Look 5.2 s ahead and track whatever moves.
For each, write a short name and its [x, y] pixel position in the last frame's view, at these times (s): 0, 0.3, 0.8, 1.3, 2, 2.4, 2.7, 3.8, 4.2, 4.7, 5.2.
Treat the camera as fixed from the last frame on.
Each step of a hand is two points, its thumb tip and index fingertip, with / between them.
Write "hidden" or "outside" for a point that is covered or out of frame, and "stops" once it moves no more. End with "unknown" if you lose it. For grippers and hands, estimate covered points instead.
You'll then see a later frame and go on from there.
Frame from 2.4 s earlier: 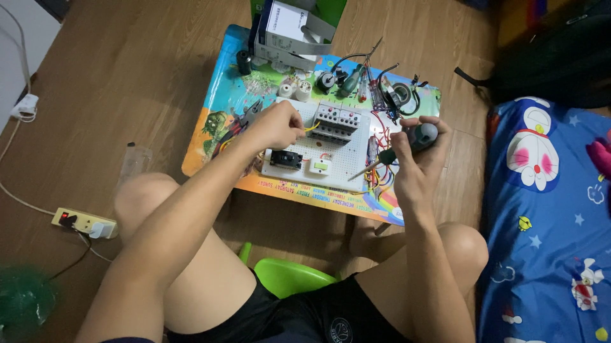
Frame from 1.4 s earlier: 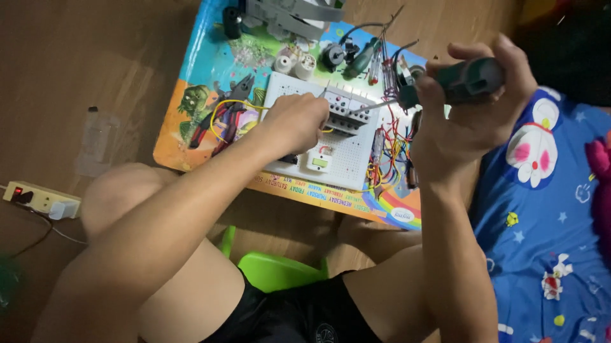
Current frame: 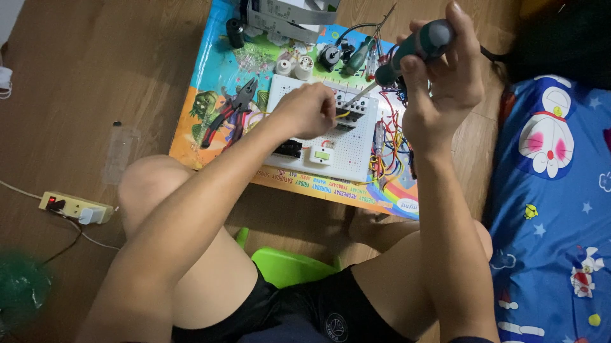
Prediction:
green and grey handled screwdriver: [401, 61] [400, 61] [397, 61] [396, 65] [397, 68] [391, 65] [390, 67] [395, 71] [391, 72] stops
left hand: [331, 124]/[332, 125] [331, 115]/[324, 122] [331, 125]/[320, 131] [328, 121]/[326, 126] [328, 122]/[325, 130] [335, 120]/[325, 127] [331, 121]/[322, 127] [331, 118]/[327, 126] [328, 124]/[333, 125] [334, 121]/[349, 93] [330, 120]/[350, 83]
right hand: [407, 57]/[452, 15] [411, 56]/[452, 16] [409, 61]/[449, 15] [419, 63]/[438, 16] [412, 68]/[439, 24] [410, 58]/[472, 17] [416, 70]/[432, 26] [428, 72]/[431, 32] [422, 73]/[426, 35] [413, 71]/[426, 33] [409, 74]/[418, 39]

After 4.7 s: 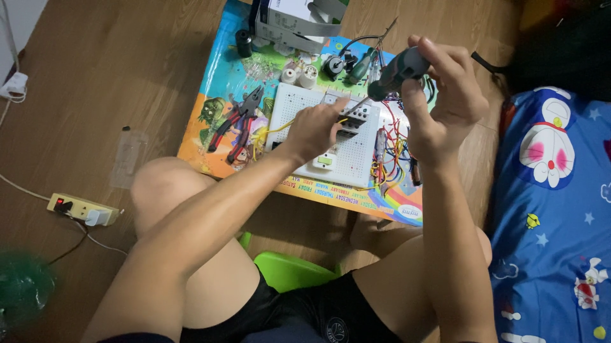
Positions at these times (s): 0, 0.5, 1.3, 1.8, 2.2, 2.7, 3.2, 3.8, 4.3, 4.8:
green and grey handled screwdriver: [387, 81] [388, 83] [387, 79] [398, 73] [395, 74] [394, 75] [400, 75] [395, 79] [388, 72] [372, 79]
yellow wire: [340, 122] [343, 122] [290, 195] [292, 196] [295, 198] [295, 199] [293, 199] [289, 200] [296, 198] [300, 204]
right hand: [411, 79]/[423, 44] [407, 81]/[415, 49] [393, 76]/[415, 54] [407, 78]/[437, 36] [410, 71]/[450, 28] [386, 62]/[433, 31] [400, 69]/[434, 39] [387, 67]/[429, 39] [389, 49]/[414, 40] [412, 24]/[404, 10]

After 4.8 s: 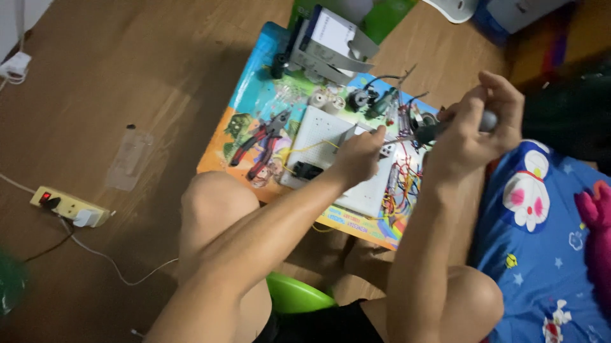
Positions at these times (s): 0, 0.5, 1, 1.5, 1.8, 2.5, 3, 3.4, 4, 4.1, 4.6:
green and grey handled screwdriver: [434, 131] [451, 128] [443, 134] [449, 129] [446, 132] [428, 129] [443, 132] [455, 136] [436, 143] [404, 155] [331, 191]
yellow wire: [320, 229] [314, 222] [313, 224] [319, 223] [318, 224] [315, 225] [356, 162] [324, 169] [323, 171] [317, 166] [312, 146]
left hand: [366, 149]/[380, 134] [366, 153]/[378, 142] [368, 156]/[380, 139] [371, 160]/[379, 137] [370, 158]/[381, 135] [370, 150]/[377, 141] [345, 165]/[355, 153] [302, 206]/[288, 200] [311, 211]/[305, 205] [308, 202]/[303, 191] [290, 174]/[289, 160]
right hand: [482, 92]/[479, 81] [465, 86]/[465, 110] [513, 74]/[474, 102] [467, 104]/[454, 86] [484, 93]/[460, 84] [476, 75]/[481, 50] [415, 112]/[443, 93] [432, 126]/[462, 110] [404, 130]/[419, 127] [376, 152]/[384, 144] [316, 200]/[320, 179]

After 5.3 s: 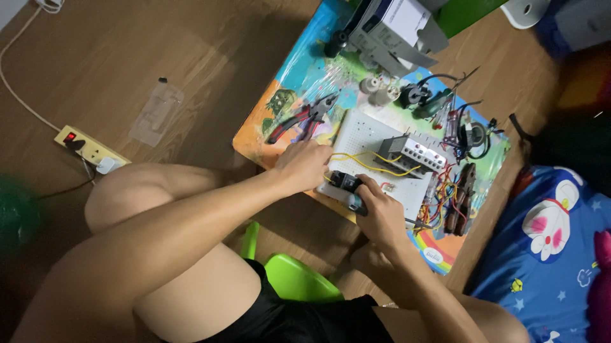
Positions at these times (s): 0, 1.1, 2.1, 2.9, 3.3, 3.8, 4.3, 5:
green and grey handled screwdriver: [363, 207] [443, 226] [396, 204] [381, 194] [385, 191] [389, 194] [392, 193] [394, 191]
yellow wire: [349, 157] [356, 166] stops
left hand: [328, 168]/[322, 166] [325, 172]/[323, 168] [320, 176]/[325, 171] [313, 173]/[323, 173] [313, 179]/[323, 175] [313, 185]/[321, 172] [314, 181]/[319, 174] [321, 177]/[327, 169]
right hand: [362, 210]/[358, 197] [408, 215]/[427, 207] [376, 202]/[412, 185] [393, 211]/[416, 175] [419, 208]/[417, 180] [416, 212]/[427, 183] [405, 205]/[425, 187] [417, 203]/[430, 177]

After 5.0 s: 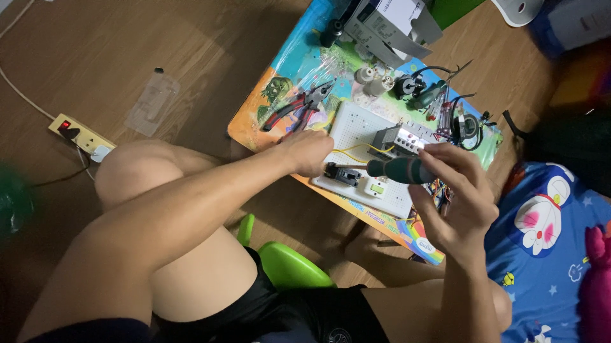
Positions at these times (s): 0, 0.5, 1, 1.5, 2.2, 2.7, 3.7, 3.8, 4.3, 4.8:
right hand: [411, 180]/[424, 153] [405, 192]/[416, 169] [414, 187]/[429, 168] [394, 195]/[410, 181] [407, 190]/[414, 171] [401, 188]/[412, 172] [406, 190]/[412, 172] [402, 188]/[410, 171] [404, 188]/[410, 172] [407, 189]/[415, 168]

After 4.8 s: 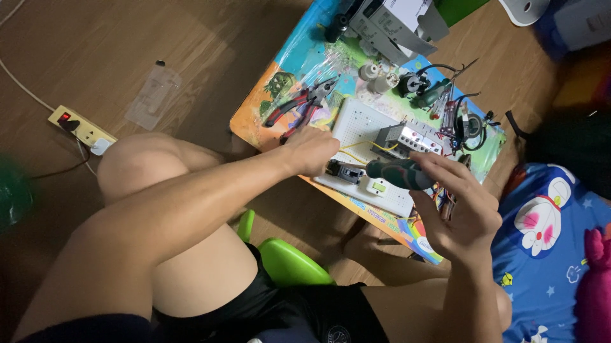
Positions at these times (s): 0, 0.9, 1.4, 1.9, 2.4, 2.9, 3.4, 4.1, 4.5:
green and grey handled screwdriver: [387, 171] [388, 172] [386, 175] [390, 169] [384, 176] [396, 170] [399, 169] [412, 170] [427, 200]
yellow wire: [353, 156] [352, 159] [351, 162] [352, 162] [352, 161] [351, 161] [349, 158] [344, 156] [336, 153]
white perforated board with mounted electrical parts: [376, 157] [376, 157] [376, 157] [376, 157] [376, 157] [376, 157] [382, 160] [398, 168] [412, 177]
left hand: [312, 157]/[319, 159] [312, 159]/[318, 161] [314, 160]/[319, 159] [316, 161]/[322, 160] [315, 159]/[320, 161] [315, 160]/[320, 160] [315, 160]/[319, 161] [329, 163]/[323, 159] [327, 164]/[321, 161]
right hand: [413, 186]/[422, 166] [416, 187]/[439, 165] [411, 196]/[419, 171] [398, 177]/[429, 162] [408, 199]/[408, 175] [425, 185]/[436, 160] [402, 178]/[436, 152] [403, 166]/[435, 153] [417, 199]/[437, 174]

